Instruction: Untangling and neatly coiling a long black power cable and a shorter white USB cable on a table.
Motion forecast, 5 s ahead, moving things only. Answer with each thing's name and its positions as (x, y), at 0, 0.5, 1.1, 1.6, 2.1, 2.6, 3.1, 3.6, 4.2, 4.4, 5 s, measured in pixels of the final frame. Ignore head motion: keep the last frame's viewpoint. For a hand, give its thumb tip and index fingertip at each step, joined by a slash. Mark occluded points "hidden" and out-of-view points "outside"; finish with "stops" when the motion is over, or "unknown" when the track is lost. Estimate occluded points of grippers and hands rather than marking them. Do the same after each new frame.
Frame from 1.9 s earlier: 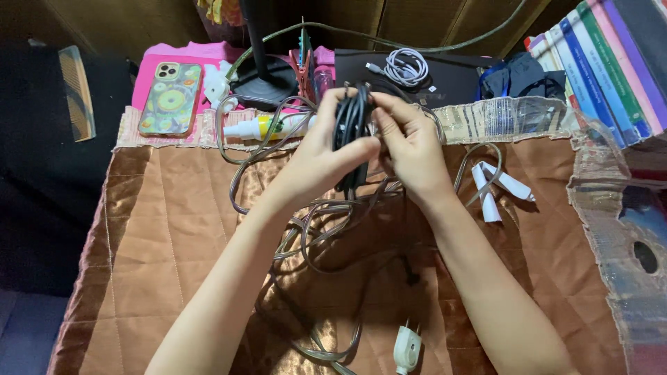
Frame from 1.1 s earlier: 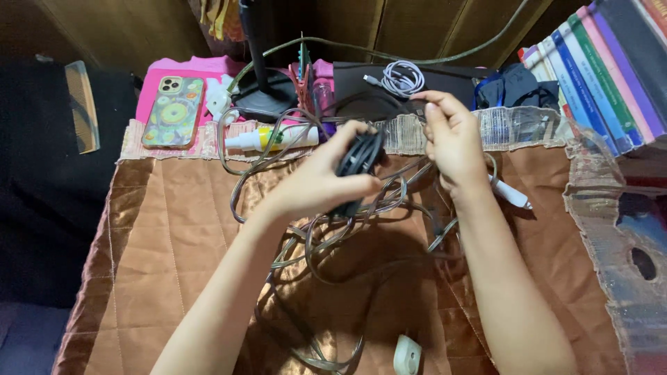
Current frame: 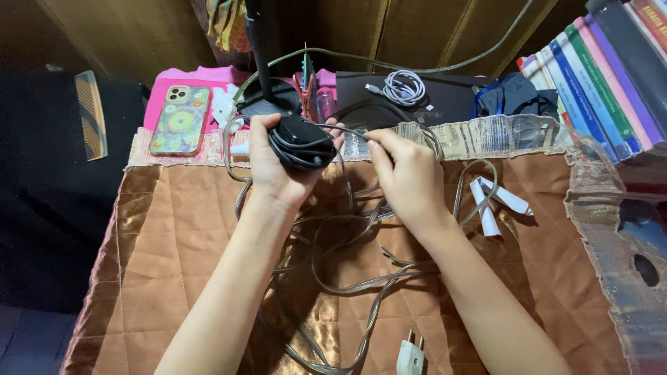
black power adapter with coiled cable: (302, 143) (289, 145) (329, 159) (327, 149) (366, 188) (371, 196) (360, 193) (384, 177) (395, 188) (390, 192) (381, 206)
left hand: (274, 110)/(308, 117) (261, 114)/(280, 122) (338, 143)/(330, 119) (340, 141)/(318, 111) (390, 201)/(389, 150) (368, 196)/(403, 145) (354, 192)/(391, 138) (399, 216)/(384, 122) (414, 226)/(387, 148) (401, 231)/(381, 165) (381, 240)/(378, 164)
right hand: (372, 144)/(370, 135) (338, 196)/(340, 191) (393, 214)/(397, 203) (401, 230)/(403, 221) (411, 161)/(408, 150) (407, 139)/(414, 124) (403, 136)/(409, 124) (416, 138)/(424, 107) (409, 162)/(385, 135) (404, 166)/(392, 144) (394, 210)/(369, 183)

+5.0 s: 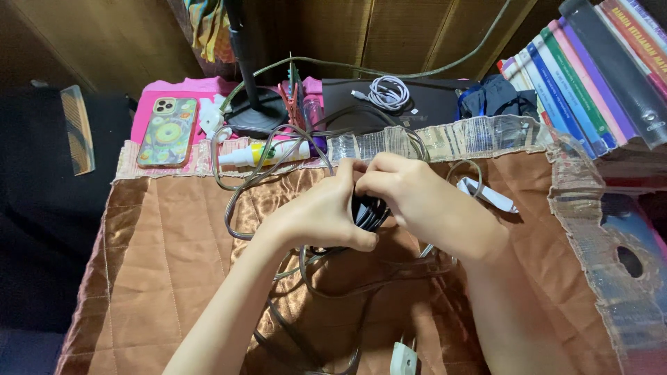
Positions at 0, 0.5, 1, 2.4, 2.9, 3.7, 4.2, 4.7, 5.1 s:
black power adapter with coiled cable: (369, 210) (359, 203) (360, 185) (344, 189) (347, 189) (352, 171) (354, 164) (385, 94) (480, 88)
left hand: (369, 244)/(365, 169) (364, 230)/(362, 166) (371, 218)/(355, 163) (341, 186)/(374, 139) (333, 163)/(375, 138) (368, 182)/(334, 113) (375, 183)/(331, 104) (402, 126)/(365, 29) (485, 137)/(481, 21)
right hand: (381, 214)/(356, 188) (359, 189)/(350, 176) (370, 160)/(363, 142) (406, 118)/(406, 120) (388, 137)/(380, 126) (373, 161)/(362, 156) (373, 147)/(358, 155) (387, 71)/(376, 54) (492, 61)/(471, 54)

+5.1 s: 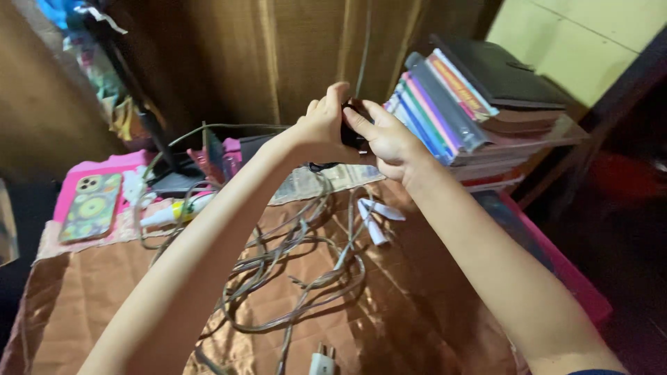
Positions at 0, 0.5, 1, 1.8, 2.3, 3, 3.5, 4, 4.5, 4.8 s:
black power adapter with coiled cable: (351, 127) (265, 130) (80, 186) (78, 214) (239, 139) (335, 134) (336, 137) (333, 145) stops
left hand: (364, 162)/(340, 81) (273, 112)/(275, 124) (107, 165)/(126, 163) (98, 199)/(112, 181) (252, 171)/(233, 121) (331, 157)/(317, 114) (337, 158)/(319, 121) (270, 145)/(252, 97) (142, 189)/(93, 124) (122, 217)/(53, 139)
right hand: (349, 108)/(340, 104) (286, 94)/(276, 94) (125, 136)/(122, 129) (117, 175)/(121, 155) (260, 121)/(254, 122) (338, 127)/(337, 132) (340, 136)/(349, 133) (302, 111)/(309, 80) (229, 141)/(224, 89) (225, 174)/(209, 104)

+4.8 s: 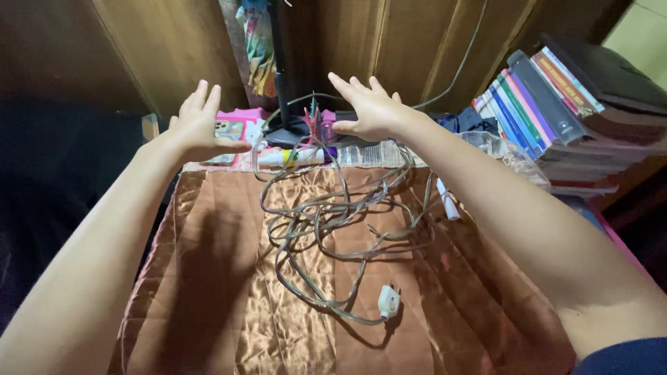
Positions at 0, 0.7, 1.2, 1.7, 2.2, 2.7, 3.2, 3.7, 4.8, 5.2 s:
folded white paper pieces: (447, 200) (447, 200) (447, 200) (447, 200) (454, 203) (480, 135) (398, 88) (312, 108) (332, 126) (344, 147)
left hand: (248, 152)/(215, 86) (316, 175)/(302, 116) (348, 182)/(337, 129) (401, 189)/(403, 144) (454, 203)/(464, 183) (466, 133)/(463, 121) (390, 87)/(385, 78) (322, 122)/(311, 110) (327, 143)/(320, 140) (338, 167)/(325, 157)
right hand: (331, 131)/(330, 74) (398, 160)/(400, 117) (418, 166)/(422, 124) (452, 187)/(450, 154) (456, 211)/(469, 198) (500, 130)/(498, 125) (385, 110)/(391, 70) (338, 111)/(331, 106) (353, 143)/(351, 127) (389, 210)/(369, 192)

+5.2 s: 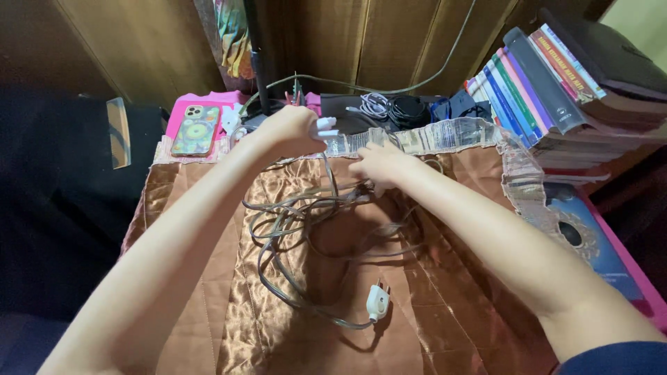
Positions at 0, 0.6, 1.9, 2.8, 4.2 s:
long grey-brown cord with white plug: (318, 208) (323, 204) (352, 179) (357, 174) (333, 191)
folded white paper pieces: (325, 128) (355, 135) (283, 64) outside (363, 118)
left hand: (320, 149)/(307, 138) (357, 157)/(338, 143) (288, 98)/(287, 79) outside (363, 144)/(355, 126)
right hand: (373, 191)/(353, 174) (389, 185)/(385, 182) outside (361, 99)/(360, 110) (404, 178)/(402, 173)

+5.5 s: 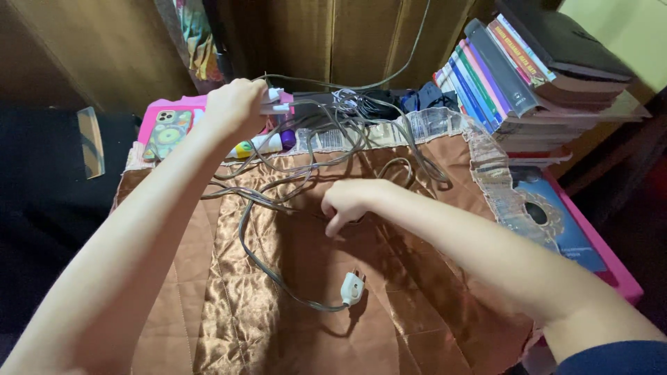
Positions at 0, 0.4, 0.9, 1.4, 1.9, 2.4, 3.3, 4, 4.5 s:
long grey-brown cord with white plug: (297, 172) (297, 173) (300, 169) (295, 156) (299, 156) (318, 188) (325, 184) stops
folded white paper pieces: (274, 101) (270, 90) (307, 108) (271, 75) (246, 91) (285, 82) (311, 57) (301, 66) (310, 57)
left hand: (261, 113)/(259, 99) (270, 113)/(263, 97) (314, 146)/(316, 129) (291, 107)/(287, 101) (261, 126)/(260, 114) (297, 71)/(293, 88) (298, 54)/(306, 56) (302, 81)/(262, 30) (313, 71)/(289, 34)
right hand: (331, 237)/(337, 221) (340, 175)/(330, 170) (331, 128)/(329, 139) (351, 136)/(331, 99) (389, 123)/(387, 120) outside (321, 61)/(337, 47) (328, 56)/(321, 40) (323, 56)/(321, 42)

